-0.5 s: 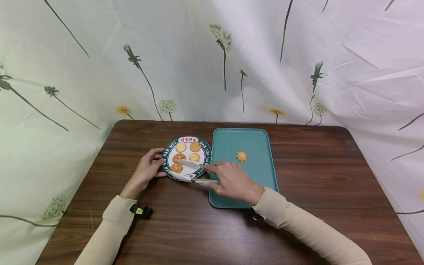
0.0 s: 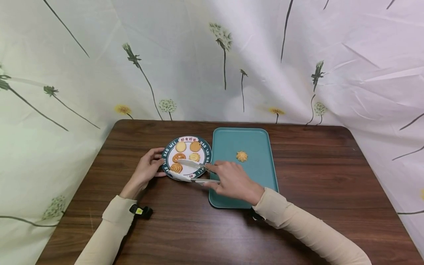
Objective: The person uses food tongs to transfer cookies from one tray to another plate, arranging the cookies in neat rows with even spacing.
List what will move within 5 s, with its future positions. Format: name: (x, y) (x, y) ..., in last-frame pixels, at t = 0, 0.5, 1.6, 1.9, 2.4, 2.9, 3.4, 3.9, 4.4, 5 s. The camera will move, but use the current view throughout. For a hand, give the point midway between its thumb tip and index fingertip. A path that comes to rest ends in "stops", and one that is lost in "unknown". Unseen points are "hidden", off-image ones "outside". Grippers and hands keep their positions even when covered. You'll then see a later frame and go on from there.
white-tipped metal food tongs: (198, 172) (202, 170) (236, 159) (243, 161) (252, 160) (258, 162) (262, 165) stops
right hand: (195, 175) (200, 172) (233, 162) (239, 163) (248, 163) (254, 166) (259, 168) (260, 170) stops

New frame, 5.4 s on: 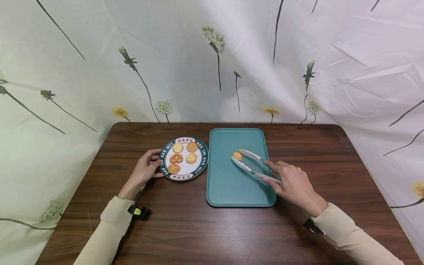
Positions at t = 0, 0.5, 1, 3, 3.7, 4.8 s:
white-tipped metal food tongs: (258, 166) (255, 164) (251, 164) (218, 168) (211, 171) (210, 173)
star-shaped yellow cookie: (237, 156) (233, 154) (229, 153) (196, 160) (190, 166) (189, 169)
right hand: (255, 170) (252, 168) (248, 167) (216, 170) (209, 174) (208, 176)

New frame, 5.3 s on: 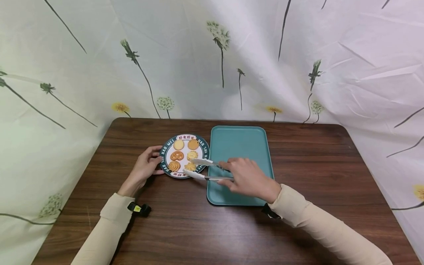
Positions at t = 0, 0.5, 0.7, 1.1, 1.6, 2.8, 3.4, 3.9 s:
white-tipped metal food tongs: (211, 171) (211, 171) (211, 171) (215, 170) (224, 161) (268, 149) (287, 147) (289, 152)
right hand: (209, 173) (209, 173) (210, 174) (214, 172) (222, 165) (265, 152) (283, 153) (286, 157)

